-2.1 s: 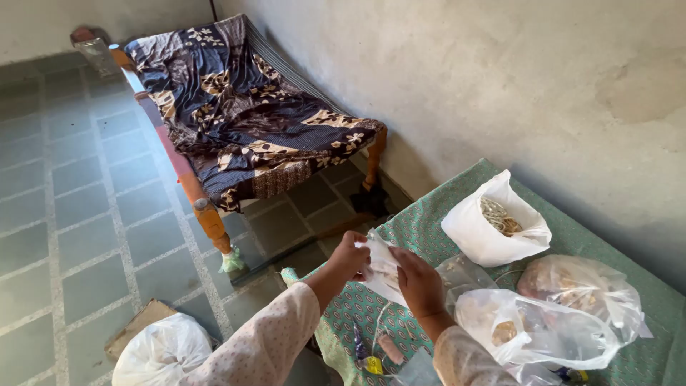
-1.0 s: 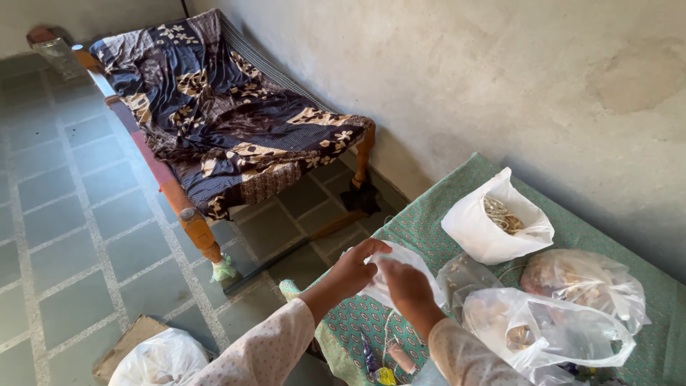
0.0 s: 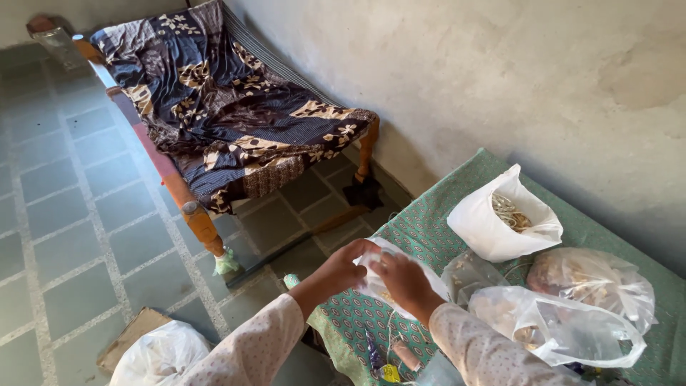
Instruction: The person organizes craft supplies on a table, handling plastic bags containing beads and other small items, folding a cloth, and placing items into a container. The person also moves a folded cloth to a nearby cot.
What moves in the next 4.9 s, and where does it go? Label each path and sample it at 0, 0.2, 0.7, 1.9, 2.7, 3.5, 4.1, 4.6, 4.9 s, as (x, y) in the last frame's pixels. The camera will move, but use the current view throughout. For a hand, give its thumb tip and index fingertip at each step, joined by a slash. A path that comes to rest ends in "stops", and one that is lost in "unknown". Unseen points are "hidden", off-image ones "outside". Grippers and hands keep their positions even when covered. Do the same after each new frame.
small translucent white carry bag: (405, 277) (405, 275) (413, 280) (512, 330) outside stops
small clear pouch of copper wire: (437, 373) (437, 373) (437, 373) (437, 373) (437, 373) (436, 378) (472, 320) (485, 310) (486, 312)
left hand: (363, 274)/(378, 250) (366, 276)/(380, 255) (380, 267)/(390, 242) (454, 256)/(450, 240) outside (441, 363)/(440, 351) (503, 335)/(501, 311) (500, 309)/(520, 303) (512, 299)/(515, 308)
right hand: (384, 275)/(374, 264) (390, 268)/(385, 259) (404, 307)/(385, 260) (500, 273)/(494, 265) outside outside/(504, 376) (536, 344)/(531, 336) (553, 330)/(544, 312) (579, 328)/(553, 323)

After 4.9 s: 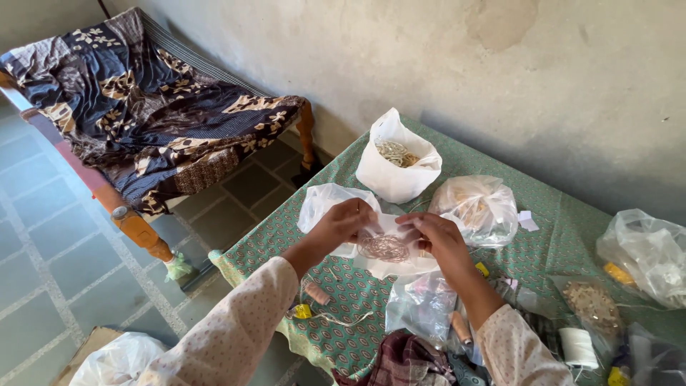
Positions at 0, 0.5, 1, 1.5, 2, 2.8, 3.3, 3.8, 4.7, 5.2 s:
small translucent white carry bag: (330, 207) (330, 207) (330, 207) (330, 207) (330, 207) (330, 207) (355, 210) (347, 217) (348, 236) (348, 236)
small clear pouch of copper wire: (385, 241) (389, 241) (392, 244) (390, 241) (387, 232) (375, 213) (342, 216) (336, 244) hidden hidden
white carry bag of gold beads: (399, 266) (399, 266) (399, 266) (399, 266) (399, 266) (399, 266) (399, 266) (399, 266) (432, 253) (490, 234)
left hand: (367, 208)/(375, 217) (376, 230)/(381, 215) (382, 222)/(382, 225) (373, 218)/(384, 217) (376, 222)/(380, 211) (346, 213)/(327, 180) (327, 218)/(326, 200) (327, 224)/(328, 213) (417, 247)/(412, 220) (431, 185)/(440, 180)
right hand: (419, 221)/(402, 222) (405, 231)/(405, 214) (401, 228)/(400, 218) (406, 227)/(399, 220) (401, 227)/(396, 219) (384, 215)/(387, 210) (341, 228)/(343, 229) (347, 252)/(340, 250) (458, 265)/(456, 235) (500, 199)/(493, 187)

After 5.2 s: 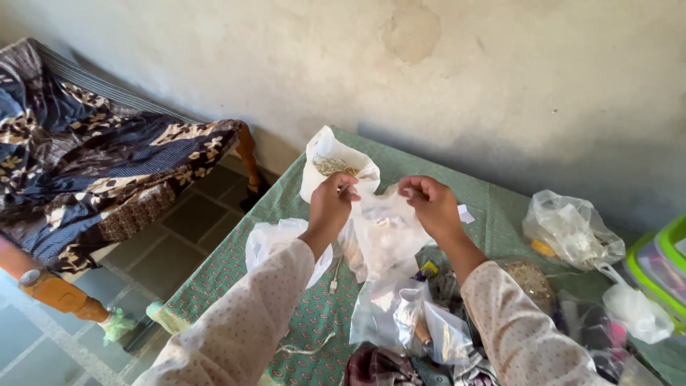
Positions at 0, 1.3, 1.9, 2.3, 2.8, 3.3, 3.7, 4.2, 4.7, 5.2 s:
white carry bag of gold beads: (385, 233) (347, 245) stops
clear bag of white beads: (447, 332) (447, 318) (461, 296) (472, 276) (448, 231) (446, 213) (435, 227) (423, 264) (401, 283) (401, 281)
clear pouch with white label: (386, 311) (388, 283) (385, 297) (385, 297) (385, 297) (385, 297) (385, 297) hidden hidden hidden
left hand: (348, 192)/(356, 186) (365, 280)/(361, 265) (363, 284)/(358, 253) (437, 298)/(435, 264) (427, 235)/(432, 226) (419, 238)/(421, 231) (396, 224)/(397, 226) (392, 245)/(392, 239) (379, 259)/(381, 255) (383, 273)/(380, 271)
right hand: (411, 196)/(403, 186) (459, 299)/(462, 288) (488, 269)/(479, 261) (505, 242)/(490, 241) (491, 236)/(483, 234) (465, 243)/(463, 217) (460, 242)/(453, 232) (436, 253)/(436, 250) (431, 261)/(426, 263) (436, 256)/(440, 263)

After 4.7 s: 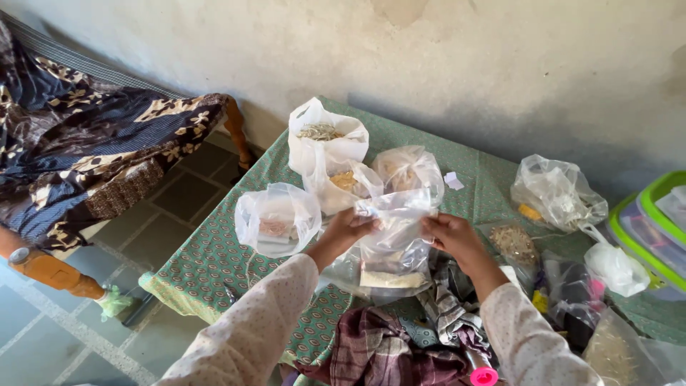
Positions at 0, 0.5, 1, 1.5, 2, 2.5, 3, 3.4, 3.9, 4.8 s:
clear bag of white beads: (396, 244) (396, 242) (392, 241) (389, 237) (387, 240) (389, 242) (390, 247) (398, 239) (400, 240) (443, 200)
left hand: (374, 220)/(376, 218) (378, 234)/(375, 234) (382, 224)/(383, 225) (377, 226)/(378, 225) (374, 227)/(375, 223) (376, 234)/(374, 228) (382, 223)/(381, 220) (385, 214)/(382, 213) (383, 210)/(380, 206) (385, 238)/(384, 220)
right hand: (426, 221)/(421, 224) (430, 214)/(434, 223) (420, 226)/(422, 221) (409, 232)/(410, 229) (412, 233)/(410, 227) (412, 240)/(421, 229) (411, 246)/(417, 238) (432, 237)/(438, 228) (433, 236)/(431, 227) (440, 189)/(445, 170)

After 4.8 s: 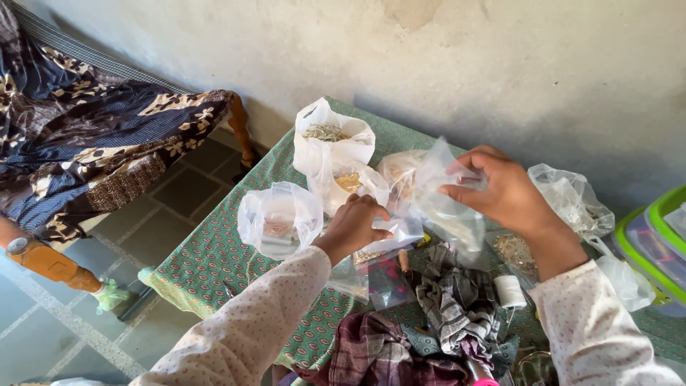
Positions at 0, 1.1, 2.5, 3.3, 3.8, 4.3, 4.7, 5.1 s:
clear bag of white beads: (448, 202) (425, 187) (421, 169) (414, 181) (411, 190) (406, 192) stops
clear pouch with white label: (394, 235) (396, 238) (390, 250) stops
left hand: (387, 237)/(386, 220) (380, 228)/(387, 225) (387, 163)/(396, 162) (385, 170)/(391, 153) (382, 185)/(397, 156) (378, 168)/(385, 159) (387, 175)/(391, 170) (376, 184)/(393, 178)
right hand: (446, 191)/(452, 172) (431, 189)/(433, 177) (451, 176)/(445, 164) (447, 180)/(444, 170) (436, 184)/(428, 173) (449, 186)/(429, 179) (437, 189)/(430, 164) (445, 191)/(431, 184)

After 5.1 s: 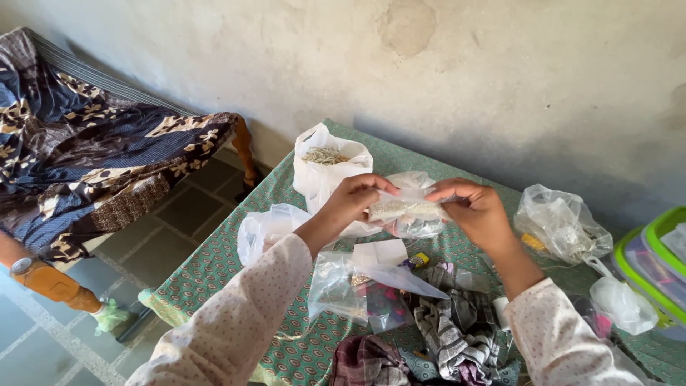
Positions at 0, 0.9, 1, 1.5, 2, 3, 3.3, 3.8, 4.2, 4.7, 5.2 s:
clear bag of white beads: (405, 207) (449, 230) (468, 228) (433, 239) (405, 265) (389, 279) (376, 286) (374, 289) (385, 275) (387, 274) (371, 276)
clear pouch with white label: (390, 267) (390, 267) (399, 264) (406, 266) (395, 260) (380, 279) (372, 284) (369, 286) (380, 268) (384, 265) (366, 271)
left hand: (379, 199)/(395, 194) (428, 300)/(407, 252) (407, 324)/(404, 276) (405, 263)/(400, 255) (391, 241)/(391, 233) (404, 250)/(404, 243) (398, 252)/(397, 245) (396, 253)/(398, 245) (385, 242)/(388, 237) stops
right hand: (446, 206)/(431, 199) (456, 238)/(451, 239) (467, 235)/(461, 234) (435, 251)/(426, 245) (429, 269)/(419, 260) (408, 273)/(405, 274) (408, 283)/(405, 282) (397, 281)/(395, 281) (413, 275)/(401, 262) (420, 273)/(411, 230) (374, 282)/(379, 268)

